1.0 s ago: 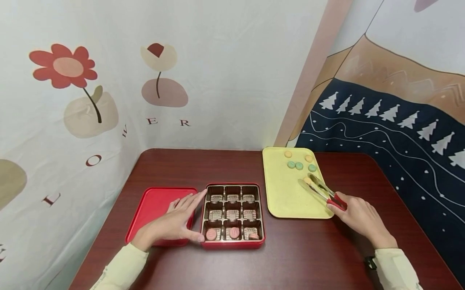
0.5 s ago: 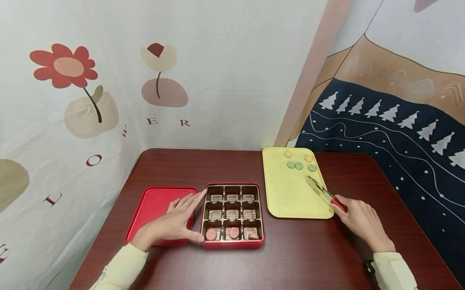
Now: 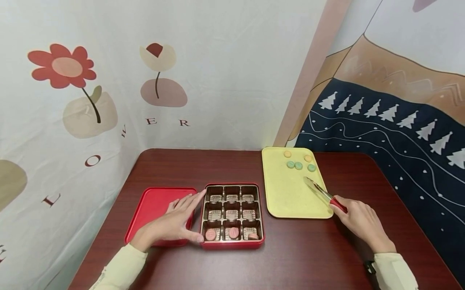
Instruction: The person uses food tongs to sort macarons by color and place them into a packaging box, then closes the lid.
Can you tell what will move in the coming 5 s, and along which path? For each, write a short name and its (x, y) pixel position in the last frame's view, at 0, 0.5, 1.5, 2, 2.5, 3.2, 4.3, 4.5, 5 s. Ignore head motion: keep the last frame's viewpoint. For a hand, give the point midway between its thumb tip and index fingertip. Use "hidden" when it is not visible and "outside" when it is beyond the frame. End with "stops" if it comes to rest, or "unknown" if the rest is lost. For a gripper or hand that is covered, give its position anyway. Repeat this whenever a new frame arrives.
metal tongs with red handles: (326, 195) (320, 196) (280, 208) (274, 214) (270, 216) (271, 219) (296, 199) (299, 197) (304, 191)
yellow macaron: (310, 182) (294, 187) (260, 198) (254, 204) (251, 208) (251, 214) stops
right hand: (327, 202) (318, 203) (282, 218) (275, 223) (273, 225) (272, 227) (298, 207) (300, 205) (305, 197)

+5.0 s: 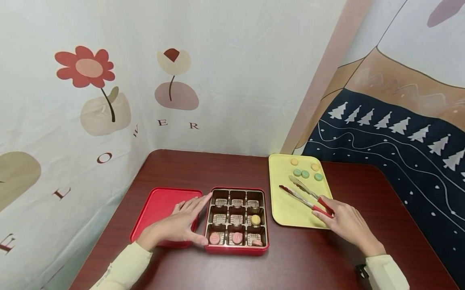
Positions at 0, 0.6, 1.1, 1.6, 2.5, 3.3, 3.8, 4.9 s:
metal tongs with red handles: (310, 199) (317, 191) (321, 188) (323, 189) (324, 192) (322, 194) (314, 194) (295, 195)
right hand: (311, 205) (319, 198) (323, 195) (324, 197) (324, 198) (320, 201) (313, 202) (295, 206)

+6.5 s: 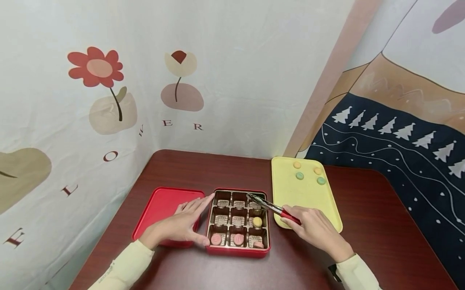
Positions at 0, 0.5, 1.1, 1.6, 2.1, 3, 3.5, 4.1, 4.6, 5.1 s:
metal tongs with red handles: (275, 209) (275, 210) (275, 209) (278, 208) (289, 198) (306, 187) (312, 187) (315, 188) stops
right hand: (276, 217) (275, 217) (275, 217) (279, 215) (289, 204) (307, 194) (313, 194) (316, 195) stops

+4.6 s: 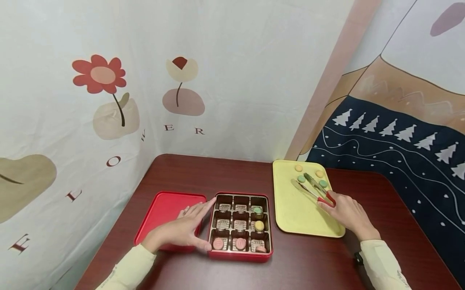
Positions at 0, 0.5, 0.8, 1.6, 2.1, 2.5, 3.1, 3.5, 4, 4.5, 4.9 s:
metal tongs with red handles: (318, 191) (318, 192) (318, 193) (318, 196) (314, 197) (308, 198) (298, 199) (287, 201) (277, 204) (269, 207) (265, 208)
green macaron: (302, 179) (302, 179) (304, 180) (303, 184) hidden hidden hidden hidden (258, 195) (250, 198) (246, 201)
right hand: (318, 199) (318, 200) (318, 201) (317, 203) (312, 205) (307, 207) (296, 209) (286, 212) (277, 214) (269, 215) (266, 215)

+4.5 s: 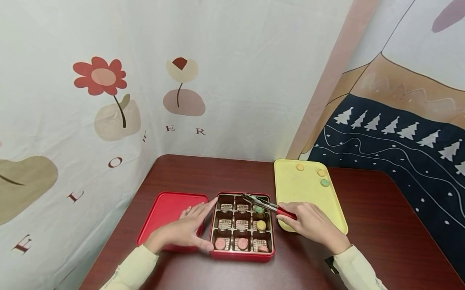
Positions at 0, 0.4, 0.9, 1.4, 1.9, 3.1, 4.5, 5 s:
metal tongs with red handles: (271, 207) (267, 208) (265, 208) (264, 209) (266, 209) (297, 196) (328, 193) (333, 192)
green macaron: (251, 198) (248, 200) (246, 201) (244, 203) (242, 209) stops
right hand: (271, 215) (268, 214) (266, 215) (266, 215) (267, 215) (297, 204) (329, 200) (334, 200)

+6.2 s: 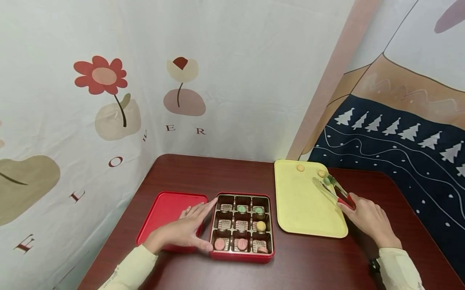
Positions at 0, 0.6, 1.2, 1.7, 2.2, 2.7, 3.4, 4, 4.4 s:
metal tongs with red handles: (338, 194) (335, 194) (330, 196) (316, 196) (301, 197) (286, 198) (260, 202) (247, 206) (246, 207)
green macaron: (326, 182) (323, 182) (314, 183) hidden hidden hidden (243, 193) (230, 198) (229, 199)
right hand: (339, 200) (337, 202) (328, 202) (314, 203) (300, 206) (285, 209) (261, 208) (249, 211) (248, 211)

